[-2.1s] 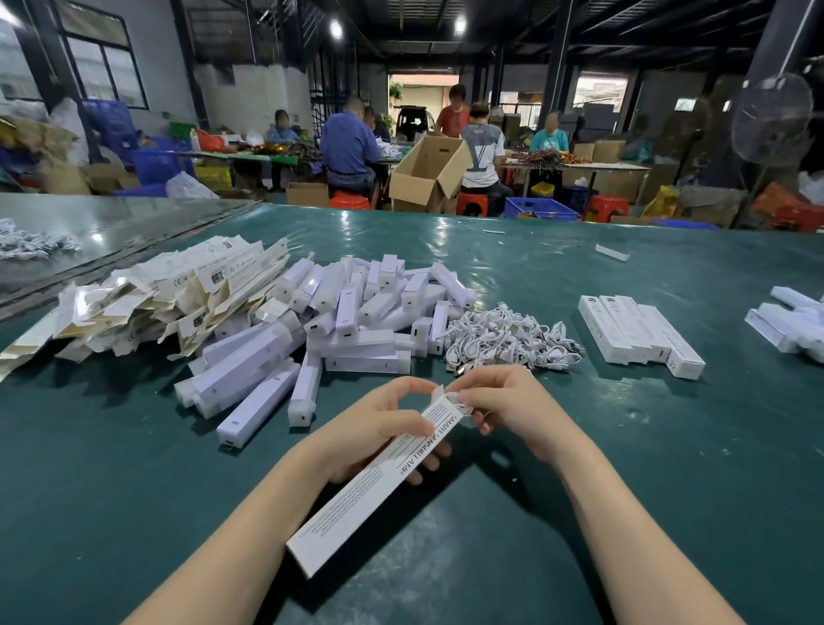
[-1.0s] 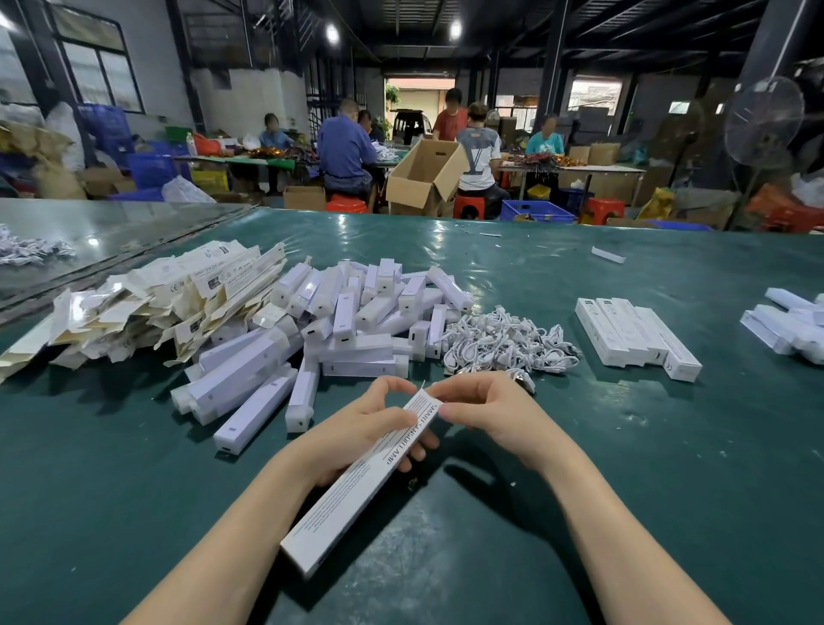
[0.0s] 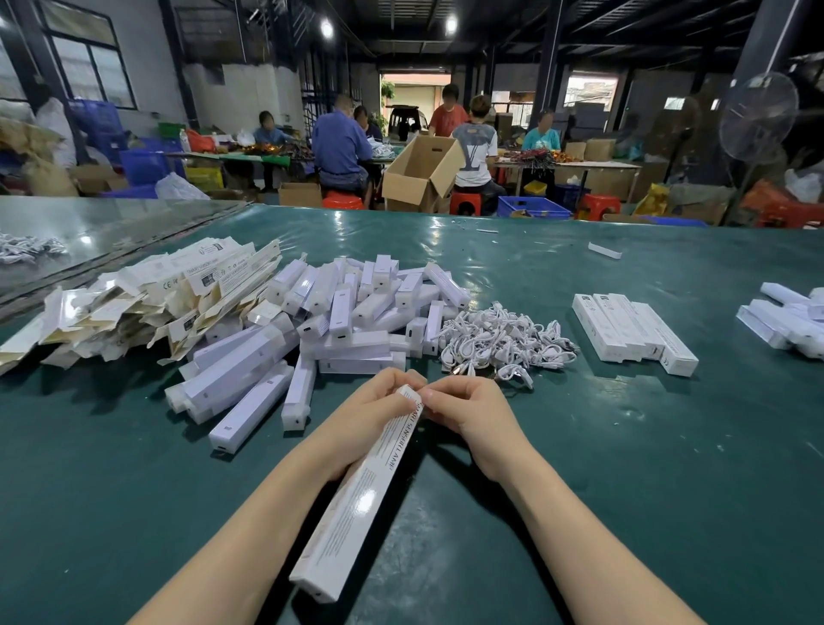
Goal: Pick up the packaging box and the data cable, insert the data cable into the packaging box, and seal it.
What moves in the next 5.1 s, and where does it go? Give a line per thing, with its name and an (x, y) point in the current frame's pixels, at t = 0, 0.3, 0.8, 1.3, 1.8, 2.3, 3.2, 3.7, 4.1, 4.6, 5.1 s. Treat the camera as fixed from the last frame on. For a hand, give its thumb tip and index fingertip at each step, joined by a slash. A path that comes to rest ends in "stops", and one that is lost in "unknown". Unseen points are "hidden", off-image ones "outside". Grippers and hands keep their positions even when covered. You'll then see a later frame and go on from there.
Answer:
white printed packaging box: (359, 496) (358, 491) (365, 478) (359, 479) (470, 383) (470, 402) (447, 306) (615, 308) stops
left hand: (416, 403)/(429, 394) (417, 396)/(431, 384) (423, 395)/(410, 379) (413, 392)/(400, 369) (430, 409)/(448, 369) (441, 424)/(440, 409) (393, 353)/(401, 361) (378, 355)/(404, 367) (400, 378)/(408, 381) (257, 311)/(241, 306) (290, 289)/(248, 309)
right hand: (413, 399)/(410, 402) (412, 393)/(418, 391) (423, 385)/(426, 380) (405, 384)/(413, 385) (513, 359)/(516, 358) (517, 346)/(520, 343) (481, 336)/(492, 333) (611, 331)/(628, 319) (519, 374)/(514, 361) (493, 390)/(481, 387) (497, 389)/(485, 386)

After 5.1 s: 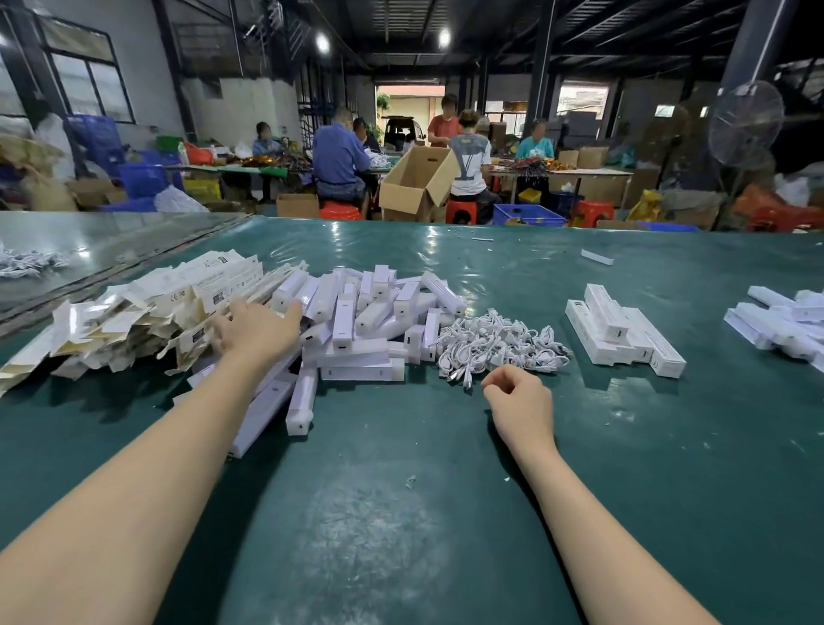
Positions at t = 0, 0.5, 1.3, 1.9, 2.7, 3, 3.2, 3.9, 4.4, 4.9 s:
white printed packaging box: (251, 296) (550, 366) (523, 372) (517, 373) (513, 362) (509, 367) (508, 370) (503, 371) (492, 369) (501, 371)
left hand: (291, 300)/(251, 319) (508, 419)/(507, 395) (435, 403)/(424, 390) (438, 397)/(426, 384) (449, 390)/(431, 404) (427, 371)/(428, 390) (410, 360)/(427, 375) (403, 360)/(419, 378) (371, 357)/(391, 366) (356, 342)/(427, 331)
right hand: (493, 393)/(481, 390) (523, 342)/(504, 345) (508, 348)/(491, 356) (492, 353)/(488, 357) (507, 341)/(472, 344) (487, 359)/(467, 363) (479, 365)/(455, 369) (471, 366)/(450, 374) (447, 371)/(427, 370) (457, 363)/(441, 358)

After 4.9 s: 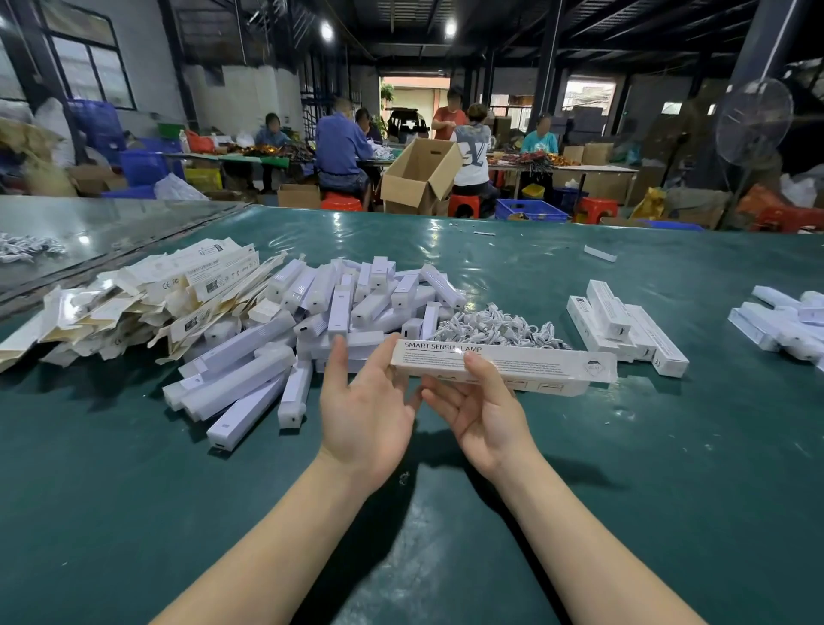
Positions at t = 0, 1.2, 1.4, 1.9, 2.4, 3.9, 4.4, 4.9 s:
white printed packaging box: (500, 366) (520, 362) (549, 330) (432, 411) (440, 390) (462, 377) (468, 377) (409, 446)
white sensor lamp bar: (340, 312) (340, 312) (340, 312) (339, 307) (338, 272) hidden hidden hidden
left hand: (350, 334)/(424, 324) (422, 360)/(436, 328) (450, 384)/(432, 362) (345, 314)/(336, 292) (344, 289)/(346, 302) (401, 337)/(397, 310) (405, 340)/(411, 338) (405, 370)/(395, 361)
right hand: (454, 357)/(439, 352) (479, 350)/(463, 350) (495, 351)/(504, 353) (401, 409)/(431, 408) (414, 388)/(431, 373) (435, 375)/(454, 361) (440, 369)/(458, 360) (528, 396)/(498, 364)

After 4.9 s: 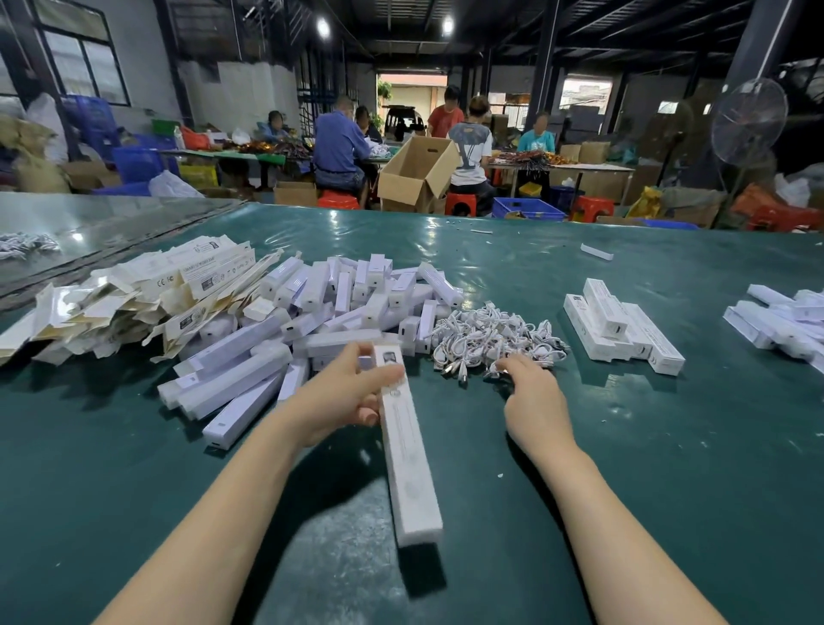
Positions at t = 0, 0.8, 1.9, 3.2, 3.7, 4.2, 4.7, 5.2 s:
white printed packaging box: (406, 445) (373, 353) (419, 401) (428, 409) (417, 414) (417, 409) (409, 409) (420, 405)
coiled white data cable: (509, 365) (502, 346) (501, 328) (496, 328) hidden hidden hidden hidden
left hand: (402, 368)/(392, 359) (364, 304)/(318, 289) (449, 380)/(458, 370) (461, 388)/(467, 377) (452, 396)/(463, 381) (447, 391)/(456, 374) (445, 386)/(464, 377) (454, 414)/(459, 363)
right hand: (525, 394)/(495, 363) (503, 347)/(488, 334) (509, 324)/(499, 312) (493, 338)/(496, 324) (473, 353)/(462, 340) (466, 345)/(468, 346) (466, 348)/(467, 340) (488, 343)/(487, 341)

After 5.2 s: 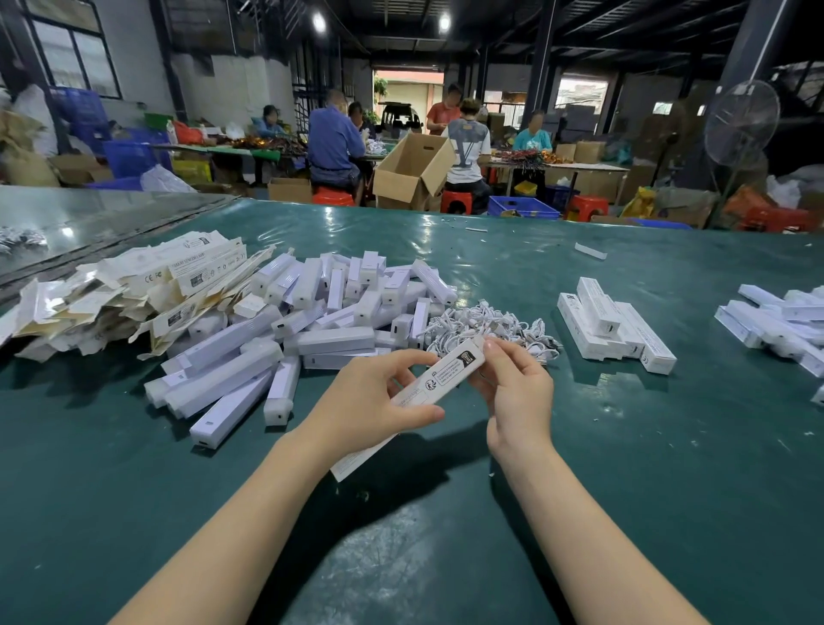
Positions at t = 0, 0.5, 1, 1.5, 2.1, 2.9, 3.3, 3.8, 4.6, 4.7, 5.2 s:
white printed packaging box: (411, 403) (410, 405) (405, 396) (436, 391) (443, 334) (579, 304) stops
white printed packaging box: hidden hidden hidden hidden hidden hidden hidden (211, 287) (233, 278) (235, 274) (225, 281)
left hand: (446, 413)/(450, 362) (445, 417)/(452, 362) (442, 397)/(441, 355) (446, 378)/(456, 353) (479, 411)/(477, 350) (487, 432)/(459, 338) (492, 433)/(470, 351) (371, 308)/(369, 285) (273, 302)/(246, 293) (279, 303)/(259, 300) (278, 284)/(244, 283)
right hand: (481, 341)/(479, 340) (482, 342)/(475, 347) (446, 348)/(452, 328) (480, 345)/(485, 333) (448, 340)/(452, 326) (585, 337)/(590, 323) (586, 339)/(598, 319) (499, 367)/(488, 359) (495, 371)/(482, 366) stops

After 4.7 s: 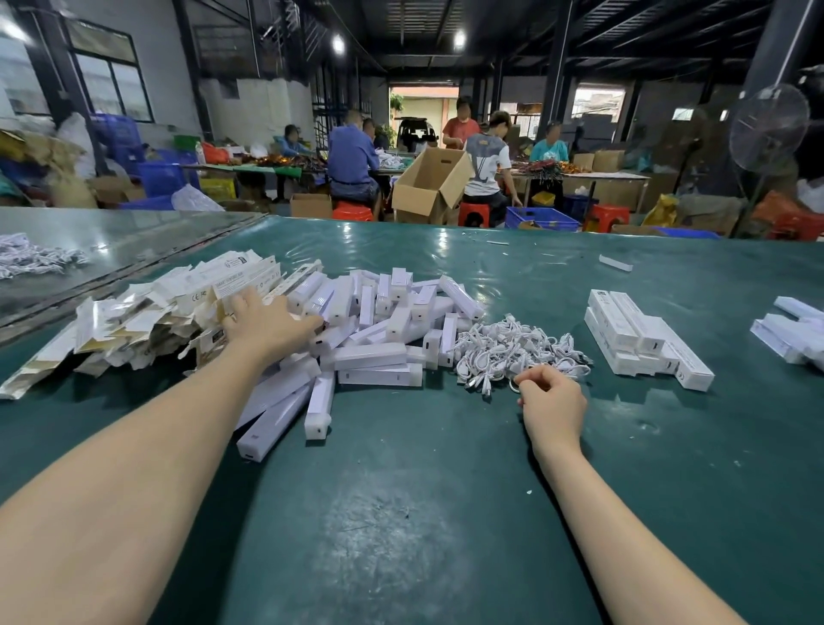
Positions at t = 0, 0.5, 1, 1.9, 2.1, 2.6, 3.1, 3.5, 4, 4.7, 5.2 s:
white printed packaging box: (277, 294) (267, 300) (266, 303) (525, 380) (544, 375) (561, 380) stops
left hand: (315, 320)/(295, 317) (314, 302)/(280, 300) (310, 306)/(292, 306) (469, 409)/(480, 397) (482, 420)/(485, 391) (477, 393)/(478, 387) (478, 396)/(481, 391) (469, 386)/(467, 387) (454, 381)/(465, 380) (460, 383)/(455, 378) (456, 378)/(451, 377)
right hand: (526, 386)/(514, 383) (525, 388)/(511, 384) (525, 387)/(510, 384) (490, 387)/(479, 371) (507, 367)/(502, 371) (517, 366)/(519, 358) (543, 371)/(527, 360) (544, 376)/(532, 354) (531, 386)/(514, 356) (509, 377)/(508, 360) (504, 379)/(503, 360)

